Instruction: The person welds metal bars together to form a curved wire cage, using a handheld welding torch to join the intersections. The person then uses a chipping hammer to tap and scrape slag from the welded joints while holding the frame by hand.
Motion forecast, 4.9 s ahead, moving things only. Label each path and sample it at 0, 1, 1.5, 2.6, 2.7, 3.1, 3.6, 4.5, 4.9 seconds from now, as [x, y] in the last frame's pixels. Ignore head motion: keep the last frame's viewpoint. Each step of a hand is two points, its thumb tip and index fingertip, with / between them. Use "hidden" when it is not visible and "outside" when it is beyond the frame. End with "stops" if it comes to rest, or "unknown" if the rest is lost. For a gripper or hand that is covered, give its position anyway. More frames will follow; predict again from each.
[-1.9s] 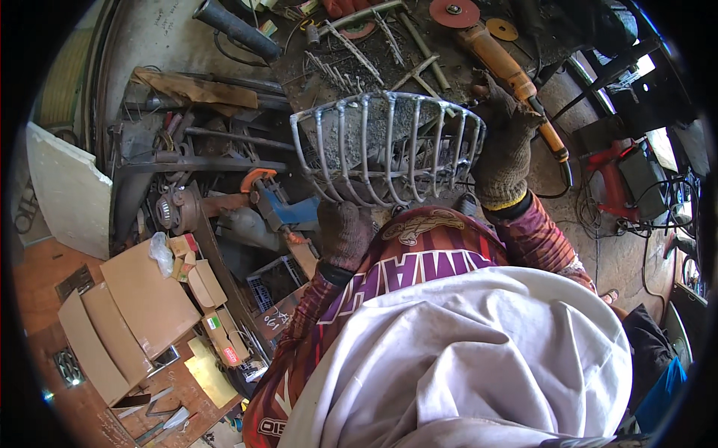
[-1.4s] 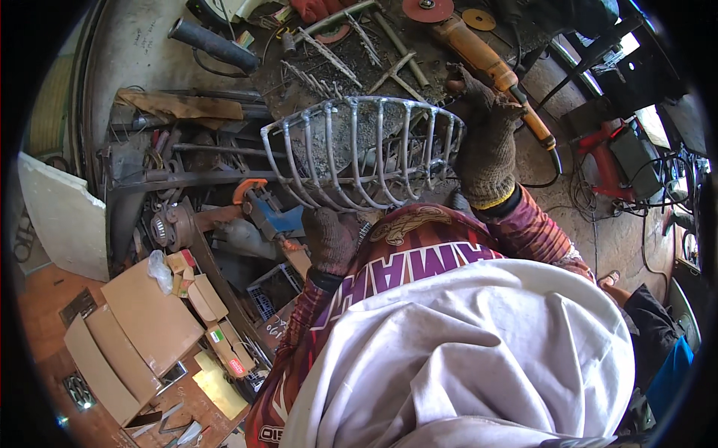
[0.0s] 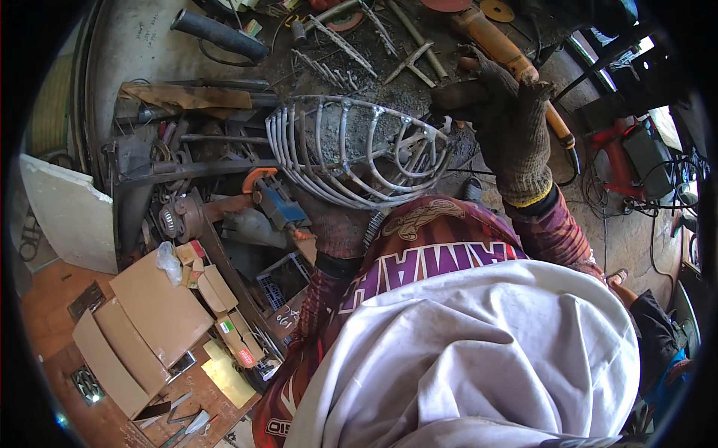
curved welded wire cage: [357, 151] [358, 143] [352, 138] [336, 181] [339, 180] stops
T-shaped chipping hammer: [416, 72] [416, 72] [416, 72] [427, 76] [425, 74] [438, 109] [385, 147] [375, 140] [383, 132]
left hand: [363, 178]/[311, 150] [315, 174]/[354, 153] [304, 182]/[333, 153] [292, 211]/[313, 189] [296, 209]/[316, 188] [305, 206]/[318, 188] [309, 207]/[323, 192] [309, 208]/[324, 193] [319, 207]/[320, 195]
right hand: [545, 82]/[457, 63] [444, 134]/[422, 126] [422, 150]/[413, 118] [446, 111]/[457, 119] [444, 105]/[451, 119] [441, 147]/[437, 135] [405, 173]/[397, 149] [403, 166]/[397, 140] [404, 158]/[399, 135]

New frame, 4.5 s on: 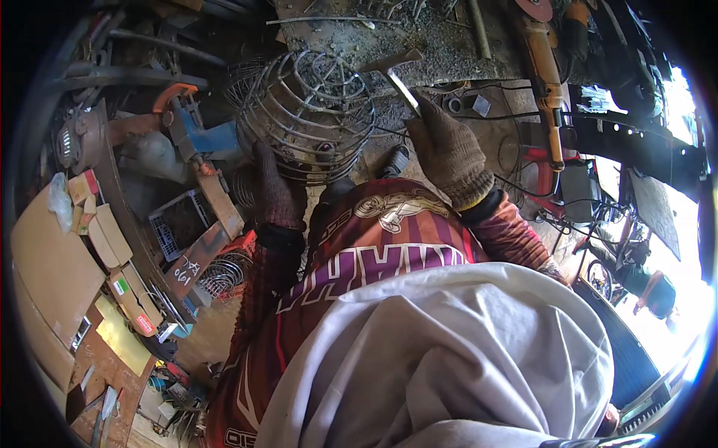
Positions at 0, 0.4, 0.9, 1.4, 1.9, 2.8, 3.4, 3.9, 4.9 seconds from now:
curved welded wire cage: [309, 115] [309, 117] [272, 94] [271, 53] [333, 111] [336, 101] stops
T-shaped chipping hammer: [398, 84] [416, 80] [452, 77] [471, 76] [453, 66] [396, 51] [387, 60] [387, 62] [492, 45]
left hand: [257, 142]/[278, 125] [272, 144]/[271, 128] [198, 157]/[222, 118] [243, 144]/[210, 138] [280, 163]/[297, 146] [281, 156]/[295, 142] [287, 151]/[294, 141] [292, 151]/[299, 134] [297, 159]/[297, 151]
right hand: [415, 126]/[416, 94] [423, 119]/[423, 91] [447, 113]/[441, 102] [462, 108]/[452, 107] [459, 103]/[448, 90] [422, 83]/[409, 52] [423, 85]/[411, 52] [422, 81]/[410, 53] [487, 75]/[481, 69]

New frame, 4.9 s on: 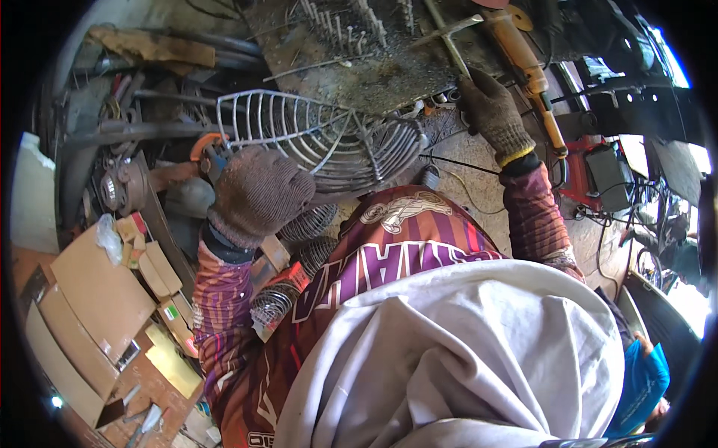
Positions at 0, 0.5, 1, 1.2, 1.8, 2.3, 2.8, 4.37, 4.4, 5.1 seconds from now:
curved welded wire cage: [325, 140] [311, 144] [306, 143] [305, 142] [313, 108] [340, 35] [352, 100] [329, 100] [329, 100] [324, 95]
T-shaped chipping hammer: [453, 50] outside outside outside [416, 3] stops
left hand: [299, 193]/[297, 186] [298, 197]/[296, 185] [300, 198]/[295, 187] [302, 195]/[293, 186] [307, 154]/[271, 153] [419, 116]/[387, 106] [448, 117]/[417, 106] [289, 97]/[310, 92] [287, 96]/[308, 92] [280, 94]/[307, 86]
right hand: [461, 80]/[460, 75] [427, 22]/[426, 11] outside outside [486, 128]/[504, 96] [509, 165]/[514, 145] [515, 149]/[506, 133] [463, 181]/[459, 168] [462, 181]/[459, 169] [459, 186]/[458, 178]

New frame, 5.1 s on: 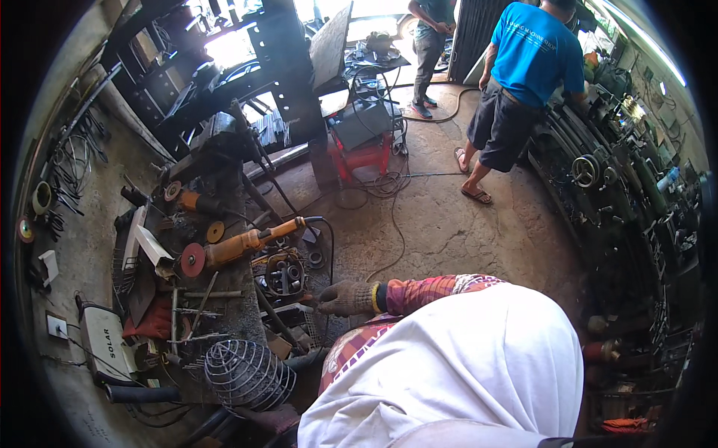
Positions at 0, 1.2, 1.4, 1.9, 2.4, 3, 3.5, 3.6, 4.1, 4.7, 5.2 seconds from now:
curved welded wire cage: [248, 375] [253, 378] [254, 383] [255, 392] [258, 390] [250, 375] [264, 395] [266, 395] [266, 399] [262, 391] [264, 393]
welding electrode holder with rod and cable: [242, 122] [242, 122] [242, 122] [249, 134] [280, 133] [337, 133] [352, 247] [337, 269] [296, 320] [298, 333] [305, 336]
left hand: [237, 397]/[241, 382] [243, 413]/[245, 393] [244, 418]/[245, 400] [243, 421]/[246, 407] [252, 425]/[250, 413] [242, 410]/[243, 398] [261, 426]/[259, 419] [262, 427]/[264, 418] [260, 428]/[260, 423] [261, 416]/[262, 415] [256, 421]/[258, 413]
right hand: [320, 308]/[322, 303] [298, 199]/[298, 216] [267, 167]/[274, 166] [248, 161]/[259, 154] [261, 127]/[266, 123] [345, 159]/[343, 148] [364, 260]/[355, 244] [355, 280]/[344, 265] [327, 321]/[305, 303] [324, 335]/[308, 319] [330, 346]/[318, 330]

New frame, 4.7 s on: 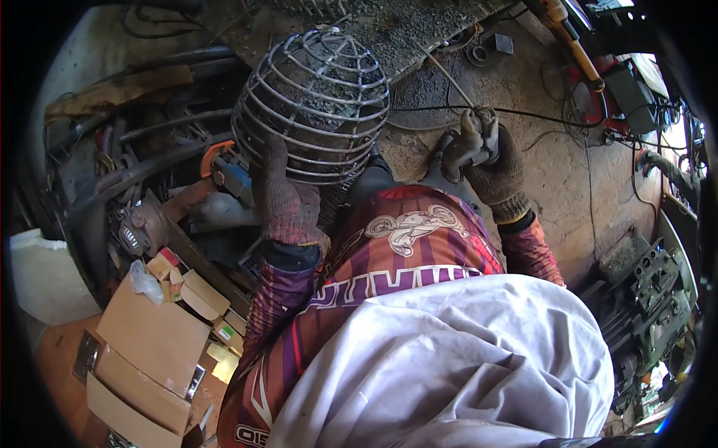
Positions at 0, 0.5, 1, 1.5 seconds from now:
left hand: [272, 139]/[271, 126] [256, 139]/[269, 122] stops
right hand: [462, 159]/[476, 125] [443, 167]/[454, 135] [438, 165]/[444, 131] [436, 164]/[442, 129]

